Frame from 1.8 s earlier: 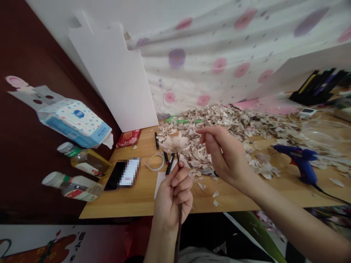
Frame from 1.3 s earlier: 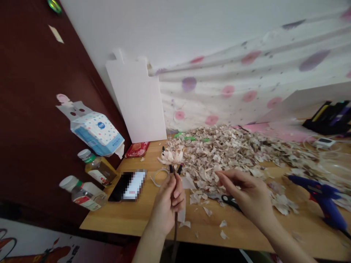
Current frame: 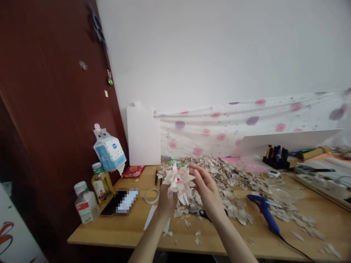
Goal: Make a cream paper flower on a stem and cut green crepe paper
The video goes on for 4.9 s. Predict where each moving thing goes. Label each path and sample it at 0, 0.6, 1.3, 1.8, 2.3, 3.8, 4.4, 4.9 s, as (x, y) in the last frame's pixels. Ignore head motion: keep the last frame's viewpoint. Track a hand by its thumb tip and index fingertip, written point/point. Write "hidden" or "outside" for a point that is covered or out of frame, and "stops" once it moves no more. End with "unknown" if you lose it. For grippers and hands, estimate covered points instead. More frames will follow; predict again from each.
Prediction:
cream paper flower on a brown stem: hidden (183, 192) (158, 167) (183, 168) (192, 170) (181, 198) (188, 192) (176, 188)
right hand: (193, 171)/(190, 169) (191, 174)/(194, 192) (259, 145)/(257, 146) (202, 164)/(203, 169) (221, 171)/(229, 192) (219, 175)/(227, 194) (210, 186)/(212, 201) (206, 212)/(212, 213)

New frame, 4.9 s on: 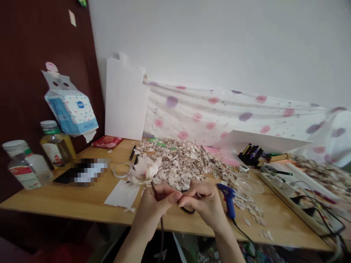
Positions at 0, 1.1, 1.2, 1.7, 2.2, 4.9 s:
cream paper flower on a brown stem: (146, 170) (170, 175) (172, 175) (174, 171) (178, 172) (158, 204)
left hand: (181, 191)/(177, 201) (178, 188)/(179, 195) (177, 191)/(180, 194) (177, 188)/(180, 196) (181, 191)/(185, 195) (144, 210)/(151, 208)
right hand: (175, 203)/(182, 203) (171, 187)/(172, 184) (175, 184)/(172, 195) (185, 183)/(182, 187) unknown

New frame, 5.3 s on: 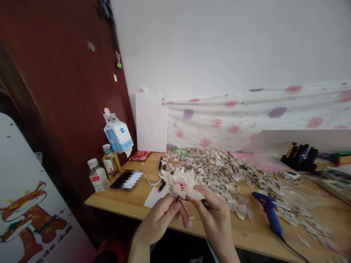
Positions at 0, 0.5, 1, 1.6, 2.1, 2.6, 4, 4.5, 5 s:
cream paper flower on a brown stem: (182, 186) (180, 183) (194, 200) (197, 204) (195, 204) (199, 212) hidden (194, 215) hidden
left hand: (181, 201)/(187, 216) (178, 197)/(185, 205) (185, 203)/(194, 197) (188, 203)/(196, 201) (183, 207)/(186, 210) (196, 215)/(198, 203) unknown
right hand: (188, 194)/(186, 198) (203, 201)/(202, 202) (182, 197)/(186, 195) (182, 201)/(186, 190) (182, 201)/(187, 200) (187, 215)/(196, 169) outside/(203, 215) (220, 253)/(201, 203) outside/(200, 217)

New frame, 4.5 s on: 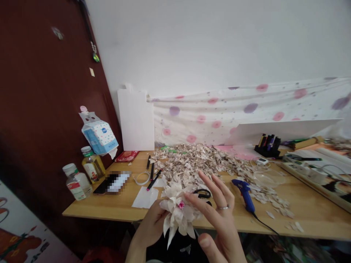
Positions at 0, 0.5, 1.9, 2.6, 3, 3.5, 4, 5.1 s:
cream paper flower on a brown stem: (179, 207) hidden (180, 200) (155, 180) (154, 175) (159, 167) (150, 160) (151, 164)
right hand: (200, 238)/(184, 196) (203, 248)/(183, 208) (182, 229)/(176, 201) outside/(190, 246) unknown

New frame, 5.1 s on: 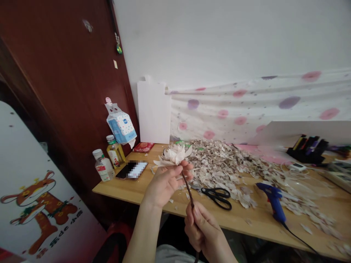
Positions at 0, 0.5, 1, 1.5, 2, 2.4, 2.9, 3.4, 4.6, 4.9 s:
cream paper flower on a brown stem: (175, 157) (174, 157) (177, 156) (175, 157) (174, 159) (174, 159) (187, 154) (225, 147) (218, 149) (214, 152)
left hand: (184, 168)/(185, 165) (181, 163)/(182, 166) (191, 173)/(191, 166) (185, 163)/(185, 164) (190, 181)/(189, 168) (186, 165)/(188, 166) (192, 194)/(183, 170) (183, 196)/(177, 201) (185, 179)/(186, 192) (195, 162)/(198, 162)
right hand: (194, 205)/(190, 223) (192, 205)/(188, 222) (193, 205)/(189, 220) (193, 206)/(189, 223) (193, 209)/(188, 226) (193, 209)/(188, 226) (198, 204)/(190, 215) (221, 195)/(212, 200) (223, 199)/(210, 205) (215, 201)/(205, 208)

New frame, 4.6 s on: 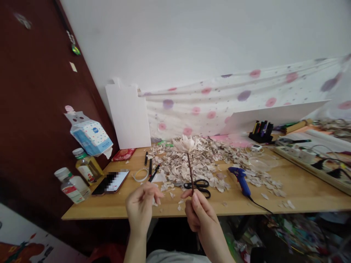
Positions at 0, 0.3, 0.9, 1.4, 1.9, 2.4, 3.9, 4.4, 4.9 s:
cream paper flower on a brown stem: (186, 145) (184, 149) (171, 155) (169, 160) (190, 200) (194, 153) hidden hidden (194, 199)
left hand: (157, 181)/(161, 193) (167, 162)/(172, 160) (182, 161)/(184, 166) (177, 170)/(181, 173) (192, 200)/(201, 211) (171, 189)/(177, 191) unknown
right hand: (193, 192)/(185, 200) (187, 195)/(181, 204) (184, 201)/(175, 200) (181, 202)/(173, 196) (189, 211)/(180, 202) (188, 200)/(180, 205) unknown

